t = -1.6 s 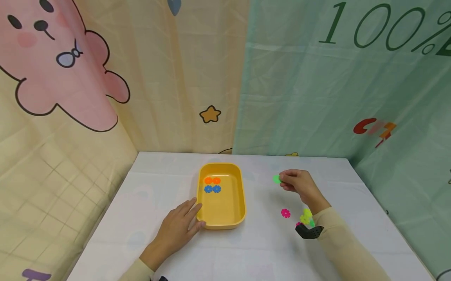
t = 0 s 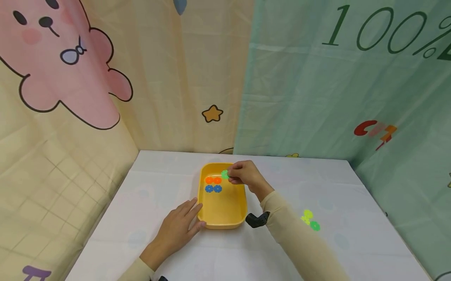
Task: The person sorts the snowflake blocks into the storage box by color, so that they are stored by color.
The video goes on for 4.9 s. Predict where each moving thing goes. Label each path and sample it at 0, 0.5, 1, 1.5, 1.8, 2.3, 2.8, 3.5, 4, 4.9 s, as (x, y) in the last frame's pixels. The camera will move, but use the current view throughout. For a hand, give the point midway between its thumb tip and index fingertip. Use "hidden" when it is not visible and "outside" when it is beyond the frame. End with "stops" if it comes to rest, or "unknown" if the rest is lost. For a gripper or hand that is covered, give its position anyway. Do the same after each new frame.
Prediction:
green snowflake block: (225, 175) (213, 187) (211, 194) (209, 198) stops
right hand: (226, 173) (213, 185) (212, 193) (210, 197) (210, 196) (212, 195) (218, 184) (264, 180) (297, 190) (319, 218)

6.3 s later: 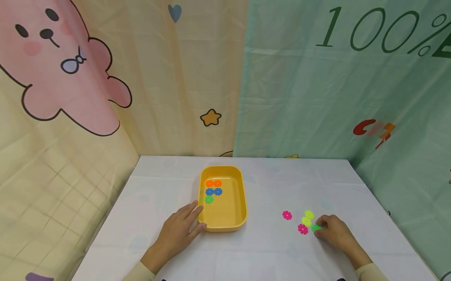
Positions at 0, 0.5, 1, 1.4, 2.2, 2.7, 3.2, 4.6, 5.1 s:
green snowflake block: (316, 228) (313, 232) (300, 215) (288, 194) (260, 181) (247, 177) (239, 178) (220, 199) (217, 201)
right hand: (316, 231) (315, 231) (302, 213) (291, 192) (261, 178) (249, 175) (239, 176) (221, 198) (219, 199)

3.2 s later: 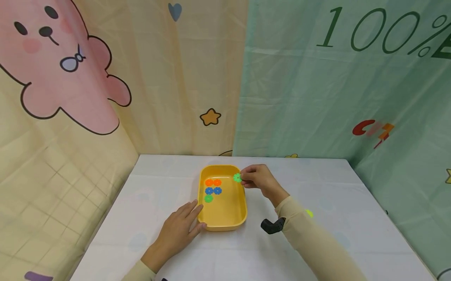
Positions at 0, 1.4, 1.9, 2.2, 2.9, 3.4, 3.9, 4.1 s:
green snowflake block: (238, 178) (219, 199) stops
right hand: (238, 176) (220, 198) (219, 198) (218, 198) (219, 192) (243, 177) (277, 180) (284, 186)

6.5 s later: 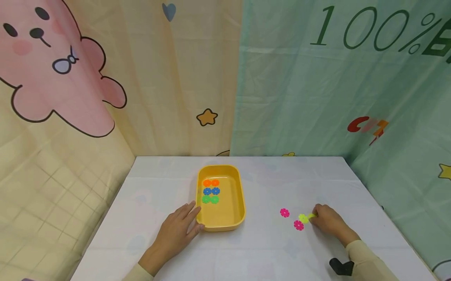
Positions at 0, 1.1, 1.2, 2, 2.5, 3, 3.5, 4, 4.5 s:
yellow snowflake block: (311, 215) (303, 211) (301, 207) (283, 185) (262, 179) (249, 174) (224, 179) (213, 189) (206, 199)
right hand: (313, 219) (304, 208) (303, 206) (285, 183) (264, 177) (249, 171) (225, 176) (213, 186) (207, 196)

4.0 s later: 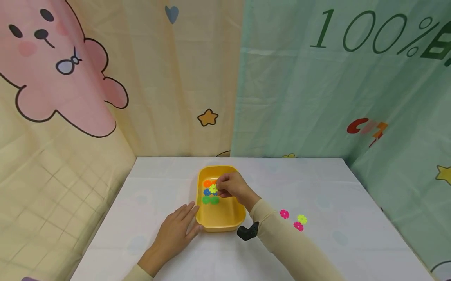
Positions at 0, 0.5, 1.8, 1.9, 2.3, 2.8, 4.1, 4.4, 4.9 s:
yellow snowflake block: (214, 189) (207, 199) (207, 208) stops
right hand: (214, 186) (208, 196) (207, 207) (207, 207) (207, 206) (209, 204) (259, 190) (273, 193) (296, 202)

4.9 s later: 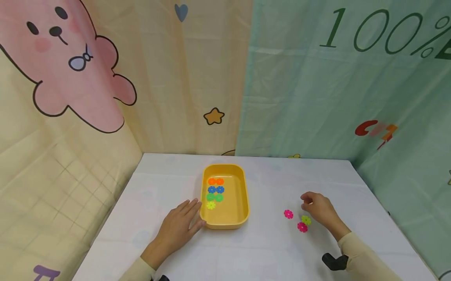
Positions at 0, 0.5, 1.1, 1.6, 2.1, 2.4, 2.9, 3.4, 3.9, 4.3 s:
yellow snowflake block: (307, 220) (307, 220) (307, 220) (305, 218) (306, 219) (307, 220) (308, 220) (304, 213) (297, 199) (287, 193)
right hand: (301, 204) (307, 209) (305, 216) (305, 219) (306, 221) (307, 223) (308, 222) (306, 212) (298, 197) (288, 190)

